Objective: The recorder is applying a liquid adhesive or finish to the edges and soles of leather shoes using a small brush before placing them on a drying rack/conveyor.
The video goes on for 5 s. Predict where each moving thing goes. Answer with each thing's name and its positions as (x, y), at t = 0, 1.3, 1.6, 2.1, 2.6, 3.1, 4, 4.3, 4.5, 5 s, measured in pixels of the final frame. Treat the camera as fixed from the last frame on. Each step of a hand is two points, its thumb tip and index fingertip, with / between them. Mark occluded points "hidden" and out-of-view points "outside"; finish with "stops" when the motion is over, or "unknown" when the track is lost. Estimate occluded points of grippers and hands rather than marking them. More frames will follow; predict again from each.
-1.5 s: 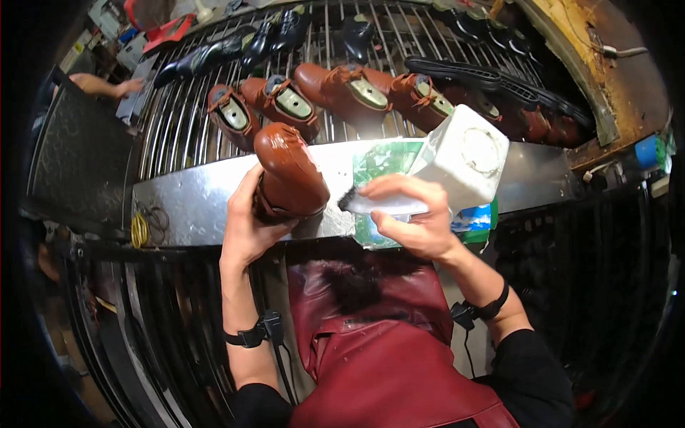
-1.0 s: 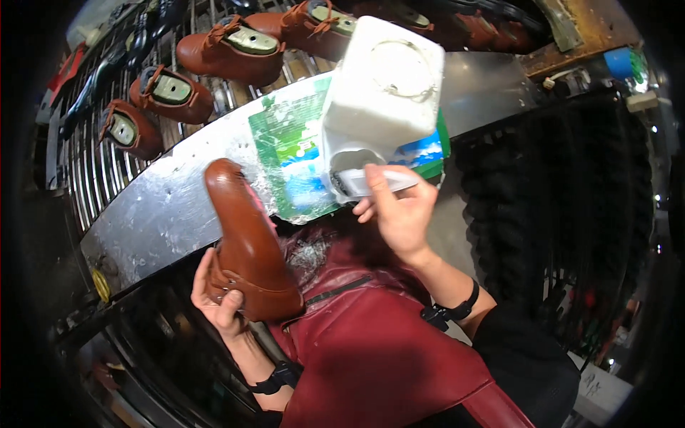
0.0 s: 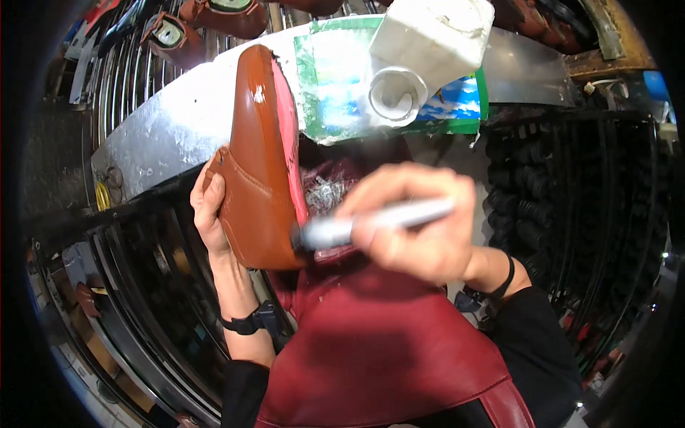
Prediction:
white-handled brush: (369, 223) (381, 127) (336, 30) (344, 99) (339, 95) (336, 111) (404, 108) (336, 129) (297, 144) (286, 134)
brown leather shoe: (260, 166) (231, 148) (251, 142) (132, 75) (154, 59) stops
brown leather shoe: hidden hidden hidden hidden hidden outside (145, 253) (256, 189) (252, 189) (251, 192)
left hand: (216, 176)/(231, 145) (254, 173)/(245, 157) (233, 161)/(230, 139) (118, 67)/(113, 71) (97, 125)/(91, 136) (124, 393)/(118, 395) (194, 224)/(175, 212) (249, 200)/(235, 186) (252, 203)/(236, 192) (246, 198)/(237, 186)
right hand: (360, 234)/(358, 218) (371, 150)/(325, 108) (341, 47)/(335, 42) (367, 81)/(350, 96) (366, 75)/(357, 80) (356, 92)/(345, 97) (415, 93)/(405, 102) (349, 110)/(339, 119) (295, 136)/(294, 137) (281, 127)/(284, 130)

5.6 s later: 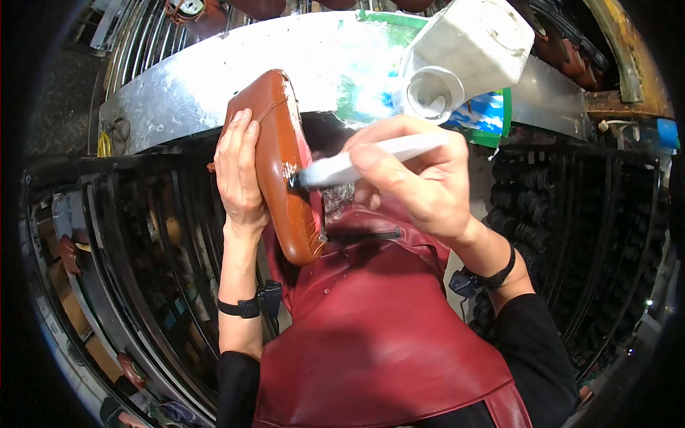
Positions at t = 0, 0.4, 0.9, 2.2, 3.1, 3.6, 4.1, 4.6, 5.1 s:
white-handled brush: (364, 162) (387, 210) (369, 45) (403, 217) (422, 187) (417, 46) (379, 90) (374, 76) (373, 87)
brown leather shoe: (276, 164) (282, 141) (244, 44) (301, 143) (280, 121) (273, 122) (176, 61) (169, 26) (187, 17)
left hand: (280, 155)/(254, 120) (260, 121)/(242, 73) (247, 95)/(222, 42) (249, 143)/(278, 116) (232, 98)/(266, 86) (254, 108)/(263, 89) (139, 52)/(142, 50) (166, 5)/(148, 18) unknown
right hand: (362, 179)/(358, 171) (370, 230)/(367, 188) (360, 60)/(361, 41) (389, 224)/(395, 215) (408, 209)/(397, 171) (417, 61)/(399, 30) (394, 77)/(379, 89) (392, 60)/(385, 74) (401, 65)/(385, 77)

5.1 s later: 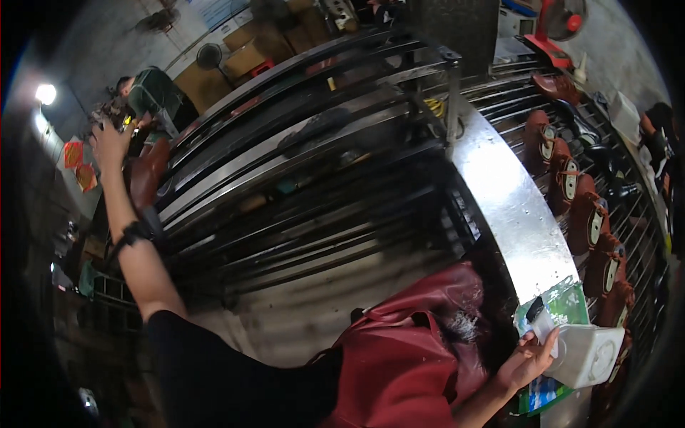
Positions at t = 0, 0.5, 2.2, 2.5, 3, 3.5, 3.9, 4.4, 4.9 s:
white-handled brush: (542, 323) (540, 363) (507, 325) (462, 357) (508, 364) (573, 317) (546, 373) (560, 346) (489, 364)
brown leather shoe: (148, 174) hidden (485, 285) (482, 289) (490, 291) (545, 245) (530, 253) (507, 309) (505, 289)
left hand: (127, 127)/(109, 119) (366, 118)/(368, 112) (480, 275)/(490, 271) (485, 278)/(497, 272) (499, 275)/(523, 262) (519, 267)/(555, 238) (502, 248)/(516, 218) (485, 291)/(499, 279) (504, 262)/(511, 266)
right hand: (559, 330)/(549, 326) (547, 368)/(546, 364) (511, 325)/(506, 321) (459, 360)/(470, 346) (498, 363)/(514, 352) (562, 323)/(573, 309) (550, 367)/(548, 367) (568, 353)/(563, 350) (488, 360)/(494, 355)

